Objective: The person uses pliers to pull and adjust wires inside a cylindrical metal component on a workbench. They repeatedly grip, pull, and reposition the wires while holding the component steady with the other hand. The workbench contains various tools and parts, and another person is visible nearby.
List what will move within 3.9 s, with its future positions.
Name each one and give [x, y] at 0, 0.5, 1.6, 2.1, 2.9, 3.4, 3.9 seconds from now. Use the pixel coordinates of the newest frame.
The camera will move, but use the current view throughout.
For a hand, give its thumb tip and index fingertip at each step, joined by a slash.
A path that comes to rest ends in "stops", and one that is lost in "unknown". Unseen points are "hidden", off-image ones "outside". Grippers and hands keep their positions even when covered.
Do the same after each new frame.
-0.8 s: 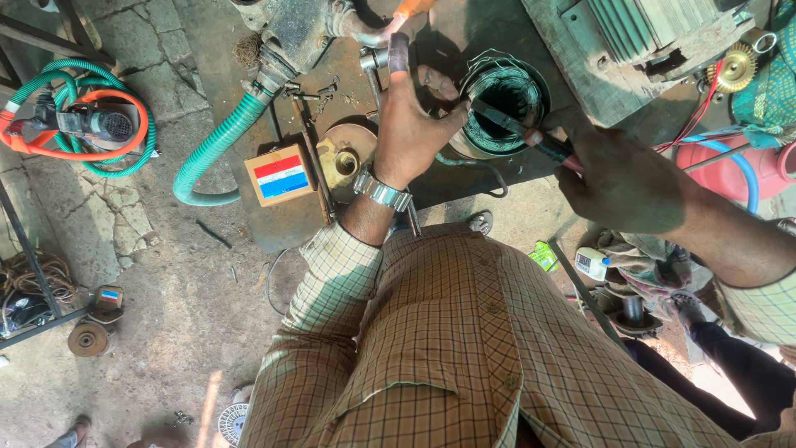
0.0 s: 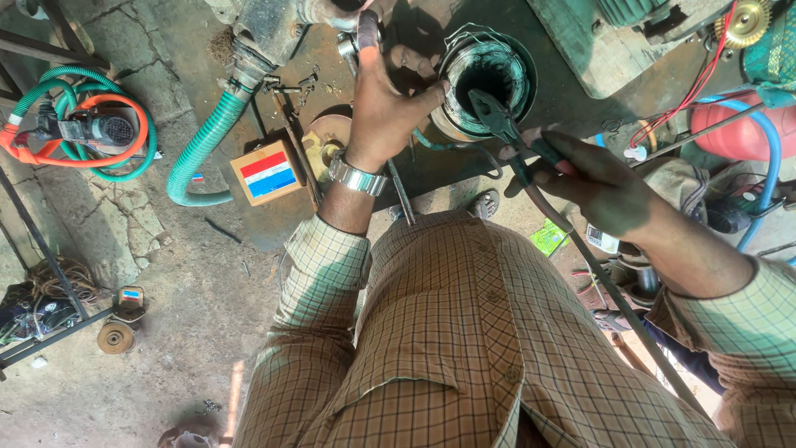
pliers with red and black handles: [520, 141] [518, 121] [527, 92] [524, 114] [519, 90] [513, 84] [512, 84]
left hand: [454, 77]/[431, 48] [449, 78]/[437, 42] [446, 89]/[417, 53] [451, 85]/outside [451, 78]/[432, 55] [449, 80]/[434, 49] [452, 77]/[438, 44]
right hand: [540, 177]/[523, 156] [545, 145]/[518, 108] [547, 114]/[539, 111] [547, 155]/[557, 144] [556, 110]/[530, 75] [580, 102]/[534, 54] [567, 94]/[532, 53]

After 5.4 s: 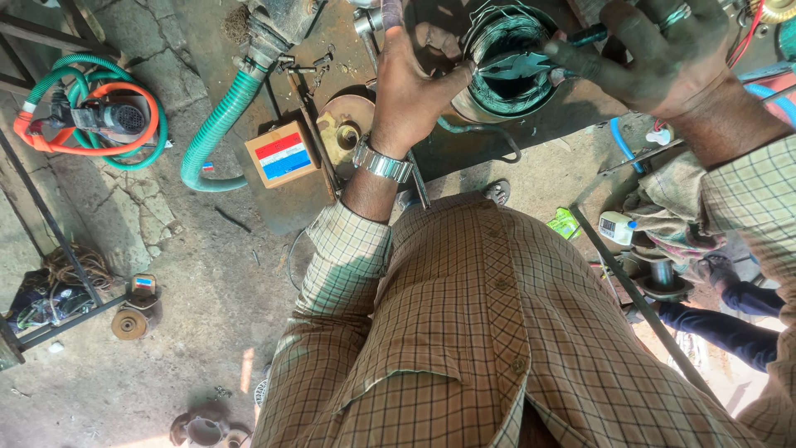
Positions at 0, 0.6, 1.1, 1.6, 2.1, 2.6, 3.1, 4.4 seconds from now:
pliers with red and black handles: [550, 61] [548, 54] [543, 49] [540, 49] [544, 57] [555, 48] [578, 93] [548, 134]
left hand: [477, 60]/[461, 33] [474, 55]/[452, 29] [481, 48]/[460, 32] [483, 44]/[455, 13] [479, 50]/[459, 32] [479, 56]/[446, 33] [456, 75]/[470, 30] [459, 71]/[507, 6]
right hand: [552, 42]/[511, 29] [591, 47]/[551, 26] [593, 29]/[552, 9] [576, 20]/outside [578, 33]/[572, 7] [560, 35]/[551, 1] [589, 128]/[580, 119] [548, 160]/[535, 155]

